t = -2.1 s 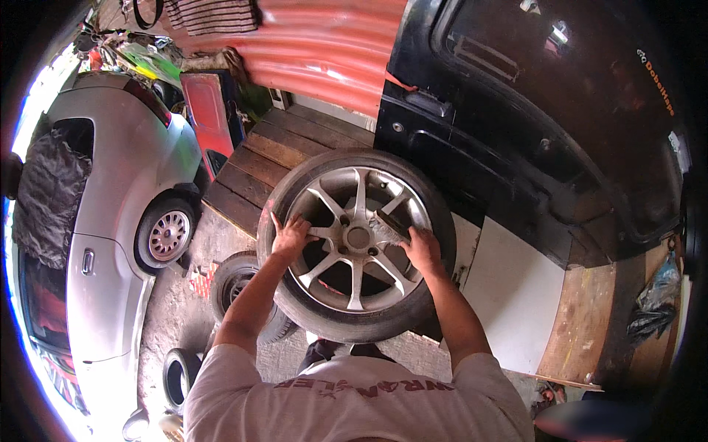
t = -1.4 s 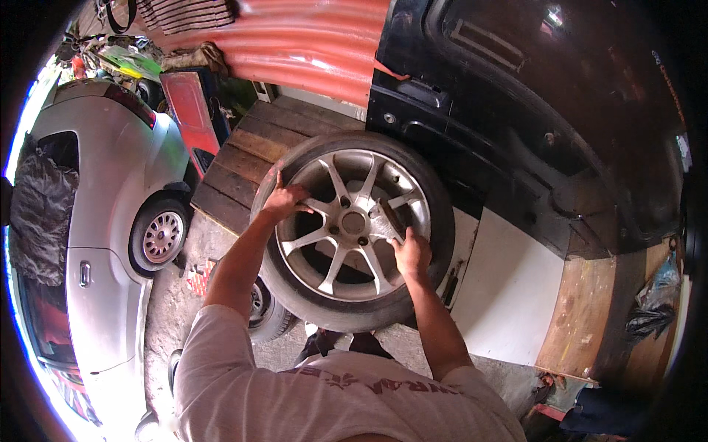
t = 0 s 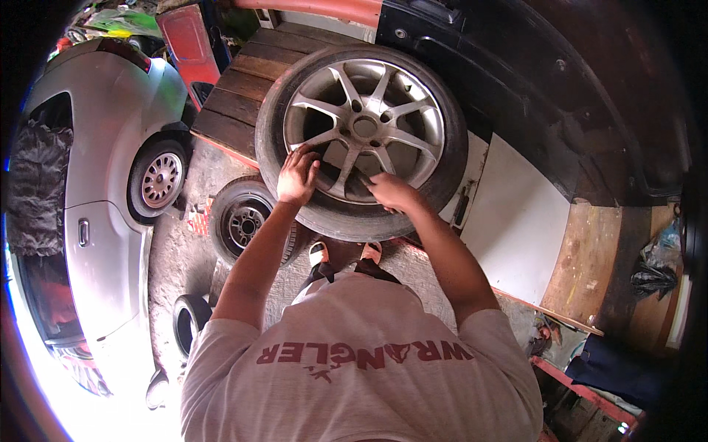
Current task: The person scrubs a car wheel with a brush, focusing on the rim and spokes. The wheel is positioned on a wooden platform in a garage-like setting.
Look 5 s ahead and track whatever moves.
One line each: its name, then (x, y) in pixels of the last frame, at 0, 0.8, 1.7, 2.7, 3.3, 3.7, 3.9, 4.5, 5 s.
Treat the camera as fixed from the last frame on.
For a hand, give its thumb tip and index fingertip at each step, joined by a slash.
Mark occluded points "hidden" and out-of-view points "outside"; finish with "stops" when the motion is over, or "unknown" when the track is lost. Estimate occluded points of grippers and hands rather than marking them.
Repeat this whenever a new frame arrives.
wooden-handled scrub brush: (370, 185) (367, 191) (368, 191) (372, 180) (376, 179) (383, 178) (391, 188) (385, 171) (363, 181)
right hand: (369, 187)/(373, 192) (359, 192)/(365, 196) (360, 186)/(363, 195) (381, 188)/(369, 178) (386, 187)/(377, 174) (391, 183)/(384, 174) (401, 198)/(396, 182) (398, 195)/(395, 171) (380, 213)/(380, 188)

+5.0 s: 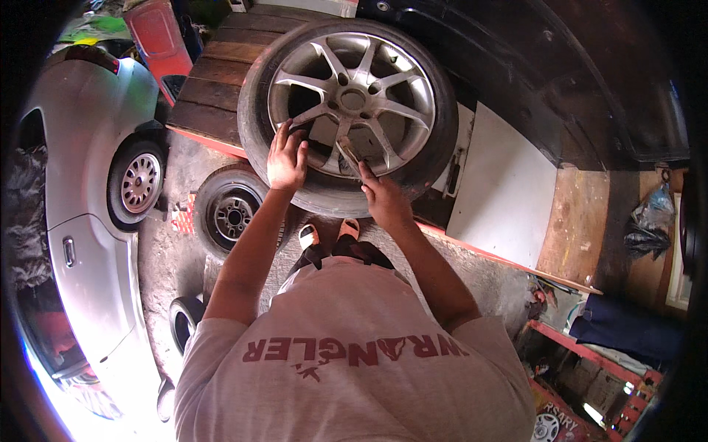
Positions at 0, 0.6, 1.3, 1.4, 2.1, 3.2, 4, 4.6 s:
wooden-handled scrub brush: (351, 157) (379, 155) (357, 174) (363, 173) (360, 167) (355, 169) (343, 169) (334, 167)
left hand: (305, 143)/(302, 132) (292, 138)/(285, 125) (296, 148)/(290, 136) (296, 148)/(290, 136) (294, 143)/(290, 132) (295, 143)/(291, 133) (284, 150)/(284, 132) (286, 148)/(284, 132)
right hand: (372, 188)/(369, 162) (386, 184)/(383, 158) (394, 182)/(374, 174) (400, 181)/(380, 172) (395, 170)/(375, 164) (393, 175)/(372, 168) (382, 180)/(360, 167) (369, 178)/(347, 163)

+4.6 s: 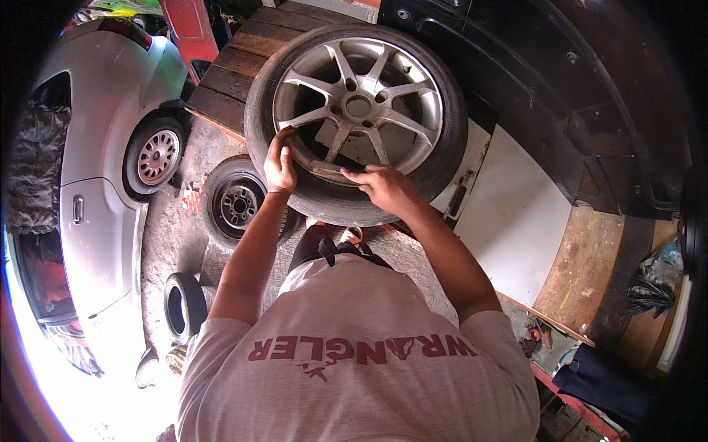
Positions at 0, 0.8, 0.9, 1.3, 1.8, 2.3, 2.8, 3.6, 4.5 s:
wooden-handled scrub brush: (331, 171) (380, 175) (376, 175) (393, 174) (382, 174) (411, 159) (399, 162) (400, 162) (406, 164)
left hand: (286, 146)/(289, 130) (291, 143)/(294, 133) (292, 142)/(295, 132) (293, 142)/(295, 133) (295, 141)/(296, 134) (299, 142)/(299, 136) (303, 143)/(301, 138) stops
right hand: (365, 188)/(344, 169) (411, 183)/(389, 171) (409, 181)/(386, 173) (426, 182)/(406, 172) (401, 184)/(400, 167) (425, 171)/(429, 156) (399, 165)/(400, 149) (406, 174)/(405, 150) (408, 167)/(411, 154)

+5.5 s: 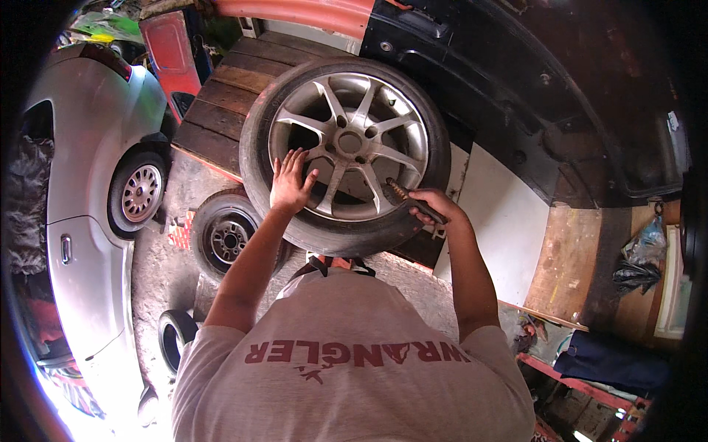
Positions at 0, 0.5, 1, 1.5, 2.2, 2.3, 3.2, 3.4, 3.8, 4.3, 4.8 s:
wooden-handled scrub brush: (405, 197) (407, 196) (404, 195) (392, 188) (396, 190) (392, 190) (409, 178) (405, 177) (407, 177) (409, 179) (413, 180)
left hand: (317, 171)/(304, 150) (320, 169)/(307, 150) (318, 168)/(308, 149) (310, 169)/(300, 152) (316, 178)/(309, 163) (316, 178)/(309, 164) (317, 178)/(312, 167) (319, 177)/(314, 166) unknown
right hand: (408, 191)/(407, 200) (413, 193)/(407, 196) (409, 194)/(403, 194) (399, 198)/(396, 182) (420, 204)/(406, 191) (419, 203)/(404, 191) (437, 189)/(413, 178) (430, 185)/(409, 177) (430, 186)/(410, 179) (434, 187)/(414, 178) (439, 194)/(416, 180)

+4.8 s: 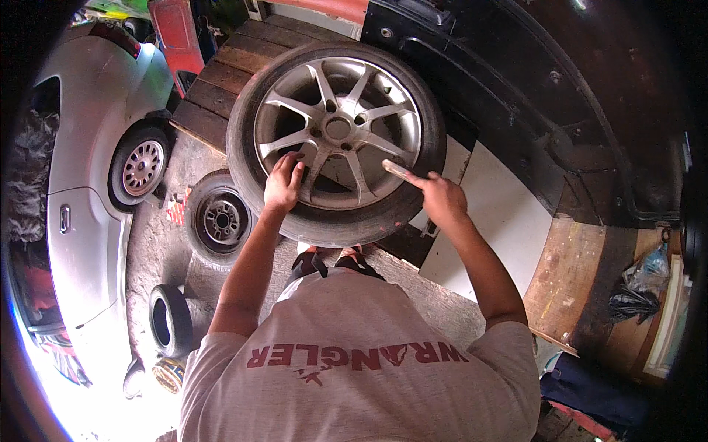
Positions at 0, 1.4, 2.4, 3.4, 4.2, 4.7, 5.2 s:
wooden-handled scrub brush: (400, 172) (384, 182) (372, 178) stops
right hand: (427, 190)/(403, 173) (395, 196)/(392, 174) (380, 186)/(386, 189) (380, 191)/(381, 193) (374, 187)/(376, 188) (369, 176)/(369, 176) (379, 184)/(386, 192)

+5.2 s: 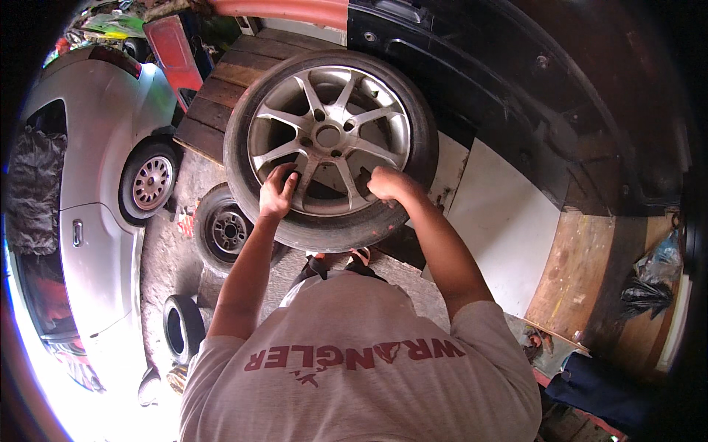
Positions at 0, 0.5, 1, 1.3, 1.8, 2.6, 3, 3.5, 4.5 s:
wooden-handled scrub brush: (366, 183) (373, 185) (377, 186) (373, 187) (370, 184) (382, 190) (379, 131) (369, 130) (376, 140)
left hand: (295, 173)/(294, 165) (294, 172)/(293, 164) (295, 172)/(293, 163) (293, 173)/(291, 164) (293, 172)/(291, 164) (294, 172)/(292, 164) (291, 149)/(278, 136) (300, 155)/(292, 146) (300, 139)/(295, 124)
right hand: (374, 188)/(382, 196) (375, 190)/(387, 196) (381, 193)/(390, 199) (378, 190)/(388, 196) (378, 194)/(382, 190) (387, 211)/(390, 202) (380, 157)/(399, 150) (373, 152)/(391, 139) (368, 162)/(389, 158)

